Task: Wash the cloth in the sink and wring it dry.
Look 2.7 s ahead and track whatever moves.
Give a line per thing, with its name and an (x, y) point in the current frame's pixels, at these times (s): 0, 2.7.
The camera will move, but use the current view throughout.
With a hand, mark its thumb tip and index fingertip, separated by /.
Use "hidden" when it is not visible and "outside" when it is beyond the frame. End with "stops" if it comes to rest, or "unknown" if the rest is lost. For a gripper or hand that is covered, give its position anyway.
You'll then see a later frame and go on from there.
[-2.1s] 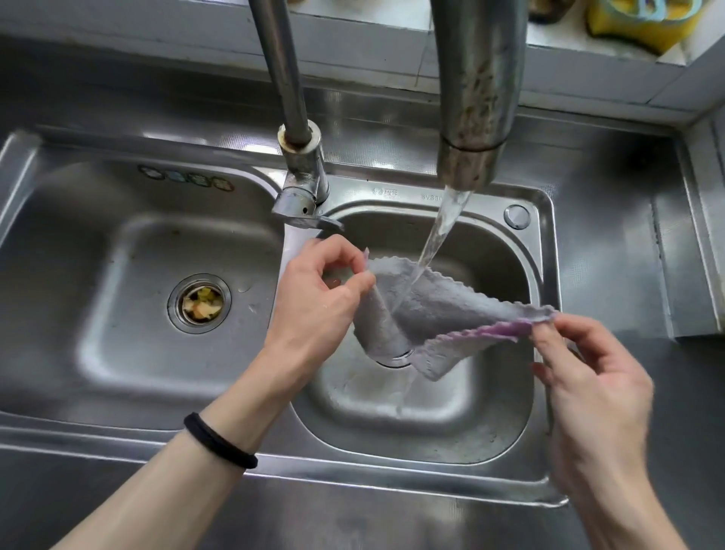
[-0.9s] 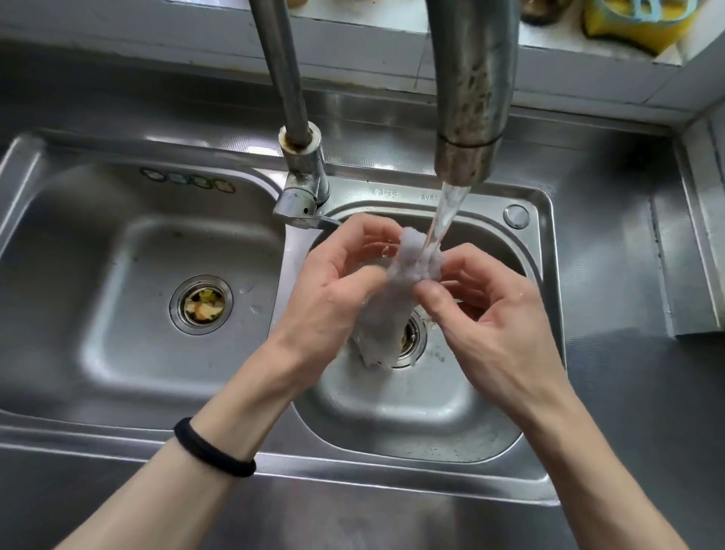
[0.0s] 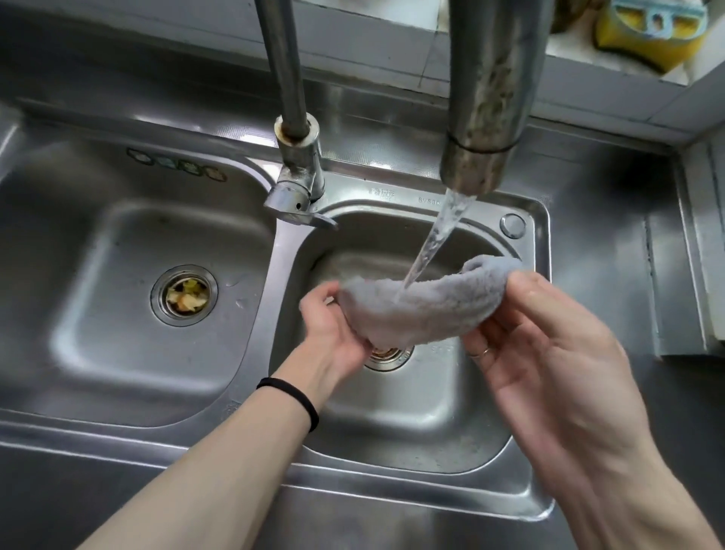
pink and gray cloth: (425, 307) (368, 332)
left hand: (346, 285)/(380, 284) (380, 294)/(387, 303)
right hand: (498, 279)/(467, 265) (395, 282)/(385, 308)

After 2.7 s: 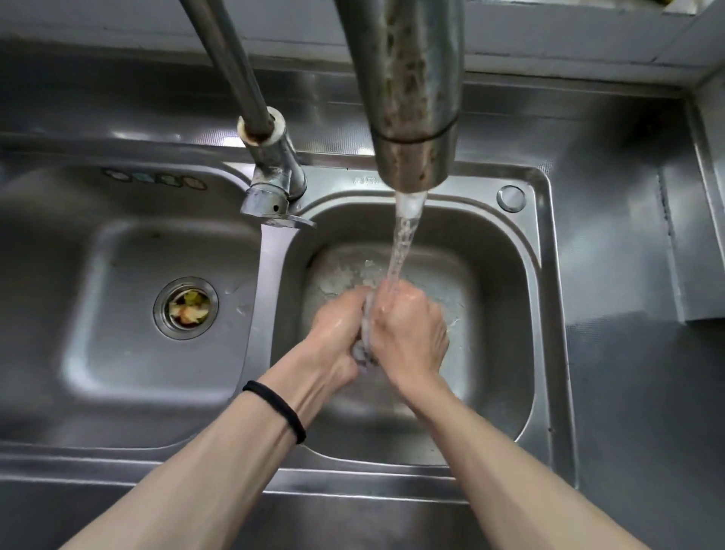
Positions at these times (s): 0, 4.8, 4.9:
pink and gray cloth: (367, 329) hidden (354, 319)

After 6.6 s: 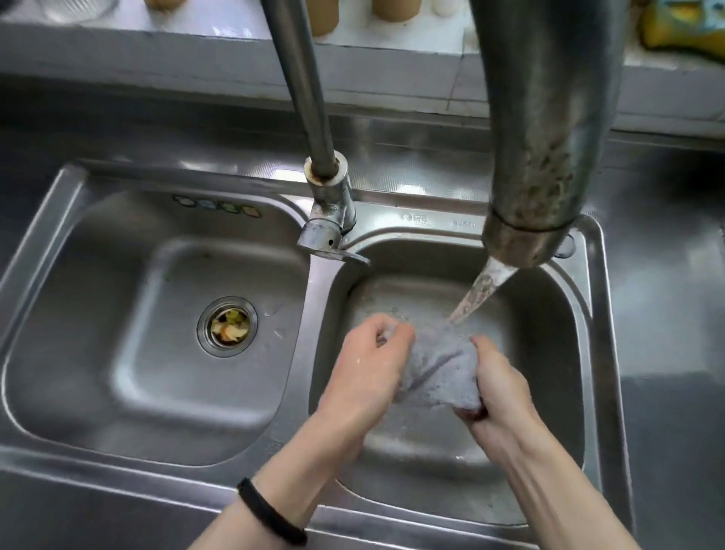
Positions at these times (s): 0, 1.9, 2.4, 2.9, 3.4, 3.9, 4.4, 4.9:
pink and gray cloth: (437, 366) (450, 374) (430, 383) (418, 389) (436, 381) (455, 399) (416, 391) (384, 451)
right hand: (462, 342)/(443, 352) (415, 360)/(428, 362) unknown

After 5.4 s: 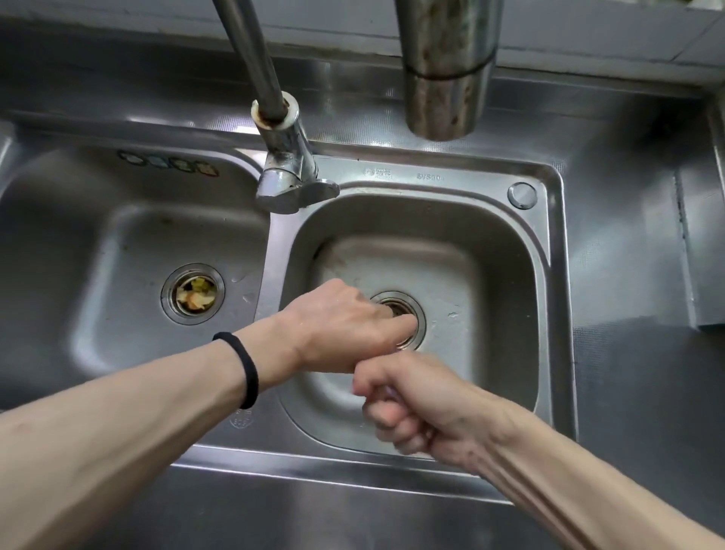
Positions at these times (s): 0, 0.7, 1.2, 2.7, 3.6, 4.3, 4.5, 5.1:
pink and gray cloth: (379, 380) (429, 372) (347, 387) (433, 316) (418, 314) (413, 322) (405, 337) (614, 381)
left hand: (384, 337)/(382, 334) (383, 364)/(389, 357) (390, 440)/(404, 448) (427, 282)/(438, 282) (398, 292)/(400, 280) (398, 363)/(376, 338) (422, 367)/(397, 343) (374, 306)/(387, 254)
right hand: (354, 398)/(396, 397) (410, 415)/(416, 364) (408, 360)/(406, 329) (383, 342)/(439, 360) (381, 335)/(417, 352) (423, 331)/(430, 304) (402, 307)/(435, 325) (635, 250)/(676, 315)

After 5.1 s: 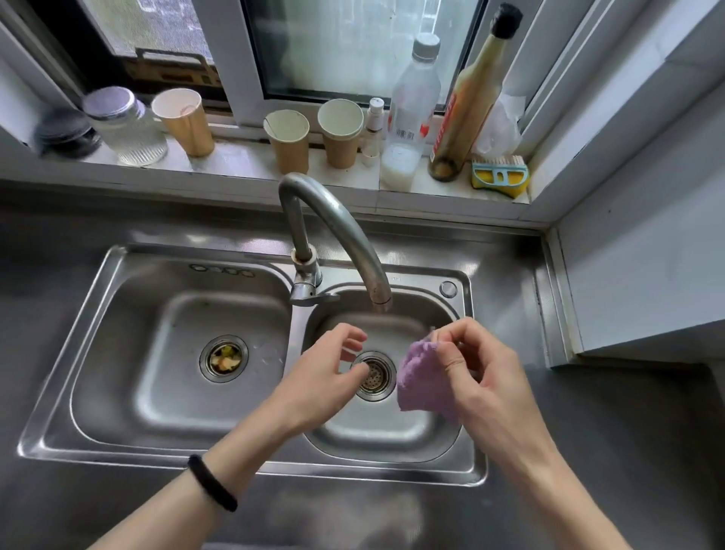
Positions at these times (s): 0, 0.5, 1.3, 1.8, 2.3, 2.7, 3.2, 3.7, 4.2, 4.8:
pink and gray cloth: (426, 379) (414, 373) (429, 369) (393, 368) (386, 381) (396, 378) (380, 408) (391, 396) (359, 386) (385, 387)
left hand: (362, 362)/(367, 338) (388, 396)/(416, 339) (358, 380)/(357, 384) (315, 336)/(318, 350) (294, 392)/(287, 395) (351, 376)/(361, 366) (390, 378)/(399, 361) (380, 398)/(400, 358) (333, 379)/(346, 339) (302, 337)/(341, 321)
right hand: (434, 343)/(434, 361) (477, 339)/(475, 360) (528, 309)/(513, 324) (537, 309)/(525, 324) (551, 326)/(541, 339) (469, 361)/(464, 368) (394, 390)/(392, 388) (431, 406)/(424, 392) (417, 400)/(419, 404) (465, 388)/(468, 389)

